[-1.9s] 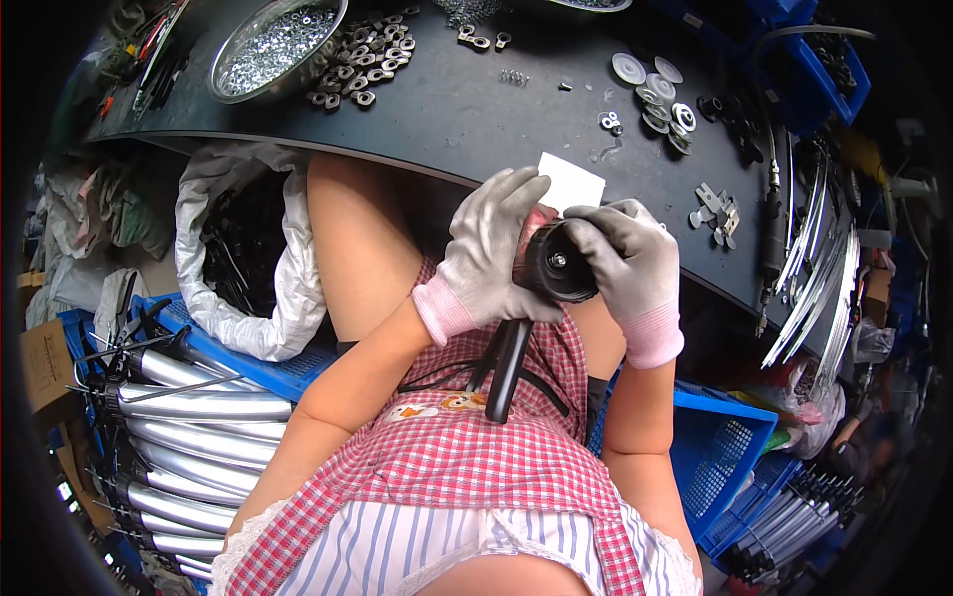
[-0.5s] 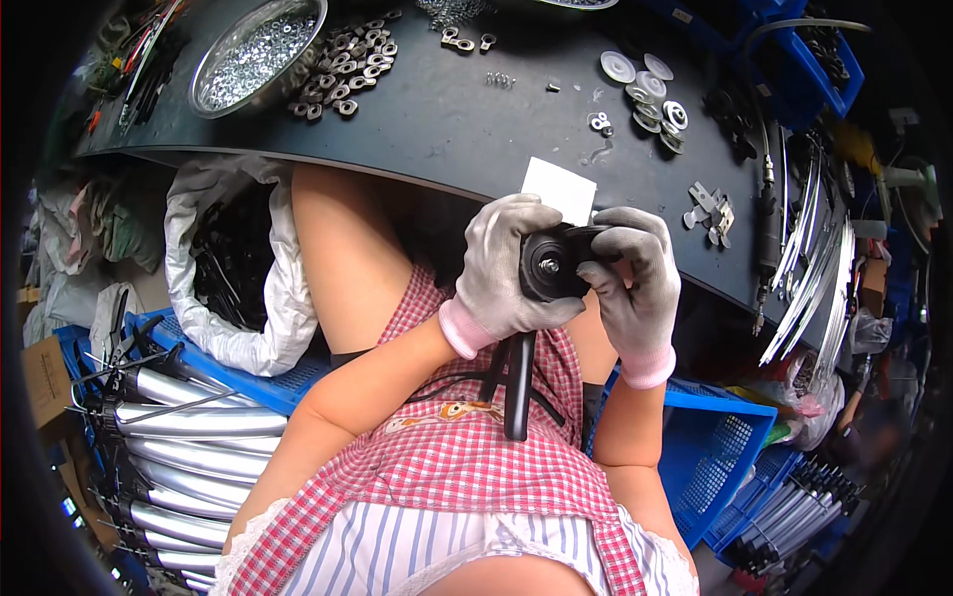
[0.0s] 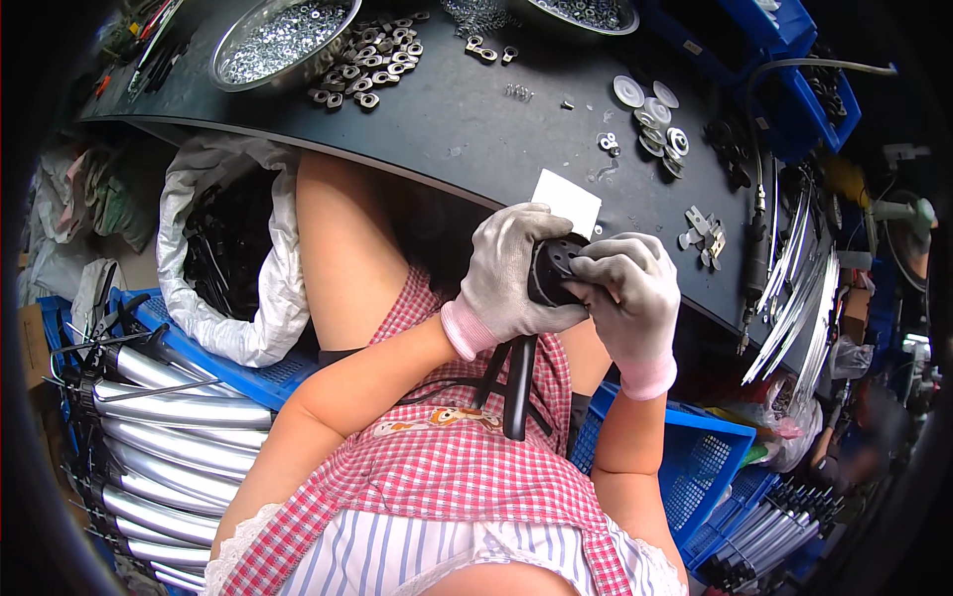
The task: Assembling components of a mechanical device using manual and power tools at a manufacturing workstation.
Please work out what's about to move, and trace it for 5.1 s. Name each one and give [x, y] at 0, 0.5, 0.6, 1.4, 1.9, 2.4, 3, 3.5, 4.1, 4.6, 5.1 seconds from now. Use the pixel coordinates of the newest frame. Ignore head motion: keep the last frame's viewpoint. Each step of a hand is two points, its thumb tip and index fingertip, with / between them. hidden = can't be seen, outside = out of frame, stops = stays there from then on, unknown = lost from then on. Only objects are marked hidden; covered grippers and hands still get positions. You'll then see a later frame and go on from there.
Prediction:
black pneumatic driver: [756, 253] [756, 253] [756, 253] [756, 253] [756, 253] [756, 253] [756, 253] [756, 253] [755, 266] [756, 253] [772, 368]
black perforated round cap: [560, 267] [559, 271] [557, 270] [565, 266] [551, 266] [551, 266] [546, 263] [538, 253] [560, 271] stops
left hand: [583, 295]/[562, 224] [585, 303]/[562, 224] [584, 305]/[563, 225] [570, 311]/[558, 229] [528, 310]/[523, 214] [515, 290]/[520, 208] [535, 282]/[527, 206] [540, 281]/[518, 193] [524, 293]/[523, 214] [535, 296]/[540, 226] [562, 294]/[563, 223]
right hand: [571, 281]/[583, 269] [595, 319]/[576, 293] [594, 315]/[573, 289] [571, 319]/[563, 286] [534, 315]/[532, 274] [530, 299]/[536, 264] [524, 300]/[527, 270] [502, 293]/[520, 256] [737, 274]/[756, 256] [746, 257]/[766, 259] [805, 374]/[811, 314]

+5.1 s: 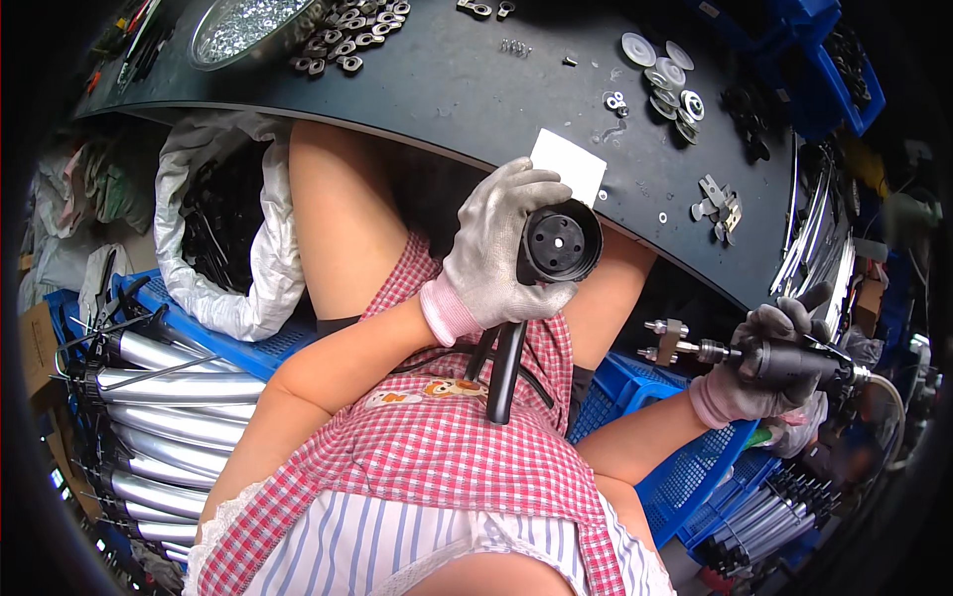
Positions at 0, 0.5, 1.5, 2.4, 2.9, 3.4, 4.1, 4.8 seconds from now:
black pneumatic driver: [782, 362] [752, 291] [737, 249] [731, 237] [858, 308] [767, 219] [775, 223] [775, 223]
left hand: [561, 268]/[562, 192] [567, 278]/[568, 196] [569, 279]/[567, 199] [573, 269]/[565, 193] [551, 271]/[544, 196] [477, 253]/[485, 193] [496, 253]/[505, 242] [470, 239]/[463, 221]
right hand: [815, 376]/[827, 310] [792, 299]/[808, 220] [739, 249]/[789, 115] [680, 221]/[718, 117] [884, 297]/[873, 256] [758, 193]/[783, 207] [499, 276]/[490, 288] [471, 287]/[478, 279]

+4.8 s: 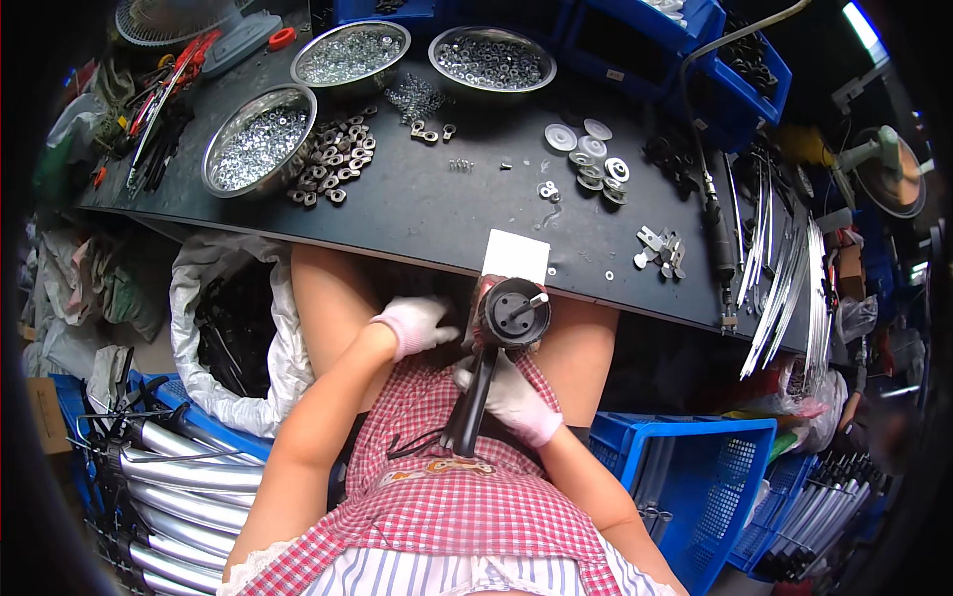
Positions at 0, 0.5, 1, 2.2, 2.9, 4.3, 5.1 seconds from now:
small silver flange nut: hidden hidden [546, 200] [545, 302] hidden [545, 296] [544, 304]
left hand: [456, 333]/[448, 319] [554, 344]/[549, 293] [549, 319]/[550, 311] [542, 323]/[542, 307] [544, 324]/[541, 311] [546, 319]/[544, 302] [541, 318]/[540, 297]
right hand: [461, 370]/[468, 364] [598, 224]/[597, 225] [553, 212]/[559, 189] [559, 322]/[554, 296] [561, 320]/[531, 293] [539, 352]/[543, 277] [534, 316]/[530, 286]

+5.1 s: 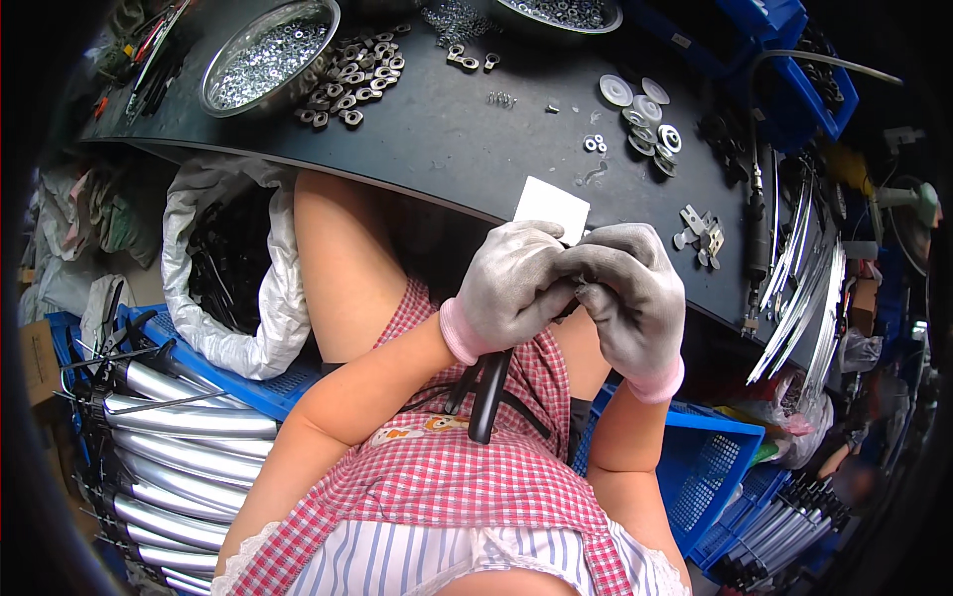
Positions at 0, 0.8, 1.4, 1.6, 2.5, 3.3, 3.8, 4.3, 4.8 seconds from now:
small silver flange nut: [582, 279] [586, 280] [581, 279] [580, 281] [760, 275] [594, 277] [590, 277] [581, 275] [575, 277]
left hand: [571, 290]/[574, 267] [570, 294]/[571, 275] [568, 295]/[572, 274] [573, 297]/[574, 271] [580, 290]/[574, 277] [582, 295]/[576, 271] [578, 291]/[578, 270] [569, 283]/[584, 203] [566, 284]/[584, 209]
right hand: [568, 290]/[569, 255] [578, 294]/[567, 257] [570, 307]/[566, 258] [566, 302]/[569, 254] [727, 261]/[725, 233] [582, 286]/[581, 260] [558, 316]/[583, 245] [690, 337]/[597, 255] [654, 318]/[590, 258]

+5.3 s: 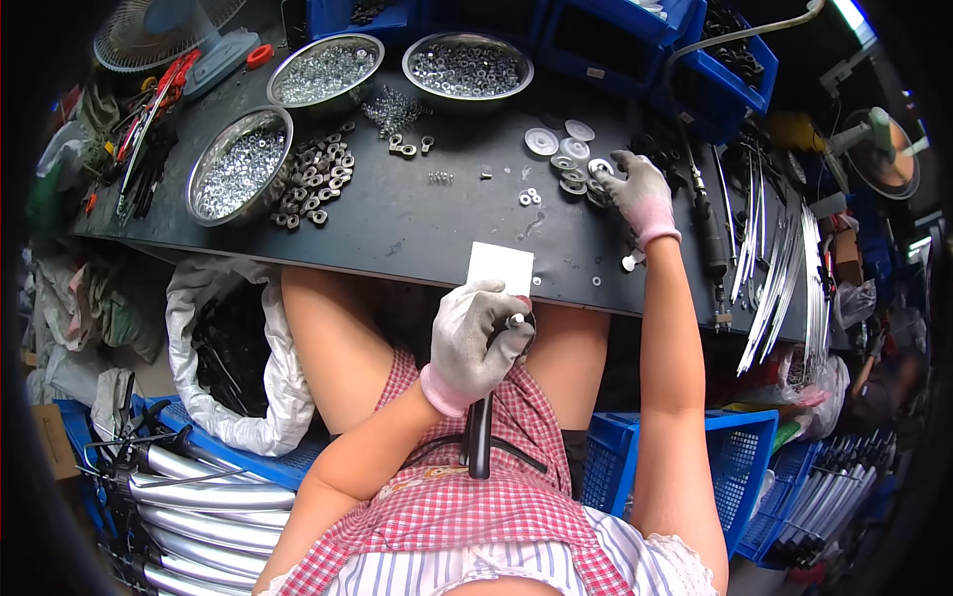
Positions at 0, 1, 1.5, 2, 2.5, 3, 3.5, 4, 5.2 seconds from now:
round metal piston disc: [600, 171] [515, 318] [516, 329] hidden hidden hidden hidden hidden hidden
white plastic piston cup: [541, 142] [541, 142] [544, 144] [510, 319] [523, 319] [521, 320] stops
small silver nut: hidden hidden hidden hidden hidden hidden hidden [550, 204] [534, 273]
left hand: [530, 328]/[516, 312] [541, 347]/[504, 250] [529, 353]/[518, 306] [546, 344]/[524, 295] [550, 355]/[526, 281] [556, 358]/[525, 280] [555, 360]/[527, 283] [564, 357]/[529, 284] [565, 367]/[517, 284]
right hand: [601, 174]/[612, 165] [526, 299]/[516, 287] [535, 158]/[544, 139] [540, 342]/[535, 319] [554, 356]/[538, 332] [541, 345]/[534, 294] [538, 208]/[539, 200] [557, 223]/[551, 203] [545, 277]/[543, 259]

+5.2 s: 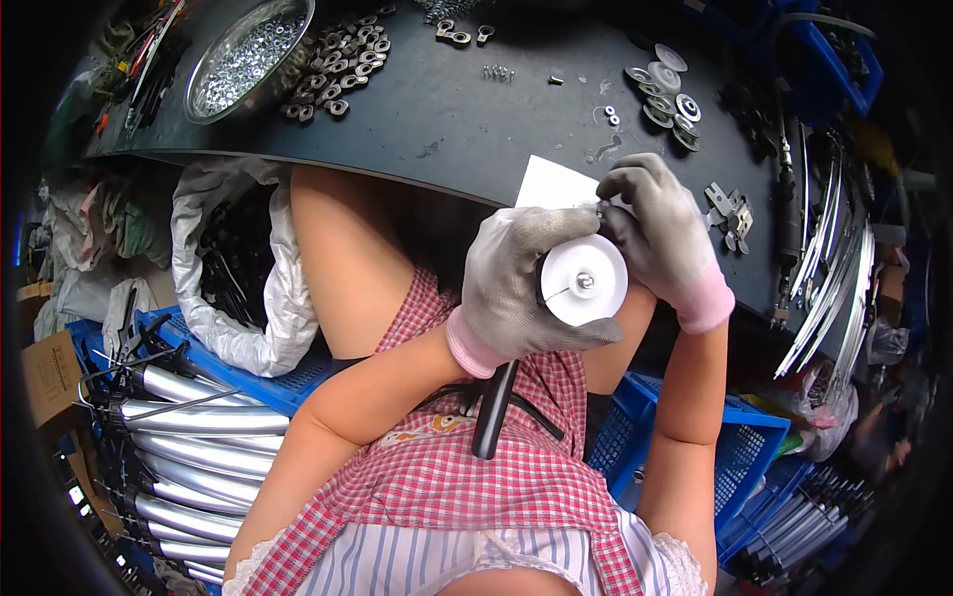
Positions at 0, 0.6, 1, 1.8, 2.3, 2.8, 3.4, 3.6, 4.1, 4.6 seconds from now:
threaded metal piston rod: [585, 280] [607, 281] hidden hidden [614, 277] [617, 278] [619, 279] [614, 277] stops
white plastic piston cup: [582, 280] [601, 283] stops
small silver nut: [602, 209] [605, 279] [600, 279] [603, 275] [609, 279] [614, 279] [619, 279] [614, 277] stops
left hand: [622, 339]/[588, 222] [633, 337]/[613, 230] [633, 330]/[610, 229] [637, 322]/[611, 226] [630, 334]/[607, 208] [608, 300]/[605, 200] [592, 280]/[592, 184] [603, 287]/[593, 175] stops
right hand: [614, 216]/[616, 194] [604, 301]/[615, 253] [614, 311]/[612, 264] [613, 293]/[626, 276] [617, 296]/[617, 257] [608, 300]/[605, 267] [684, 234]/[652, 227] [711, 292]/[661, 224] [661, 299]/[641, 214] [653, 324]/[622, 210]

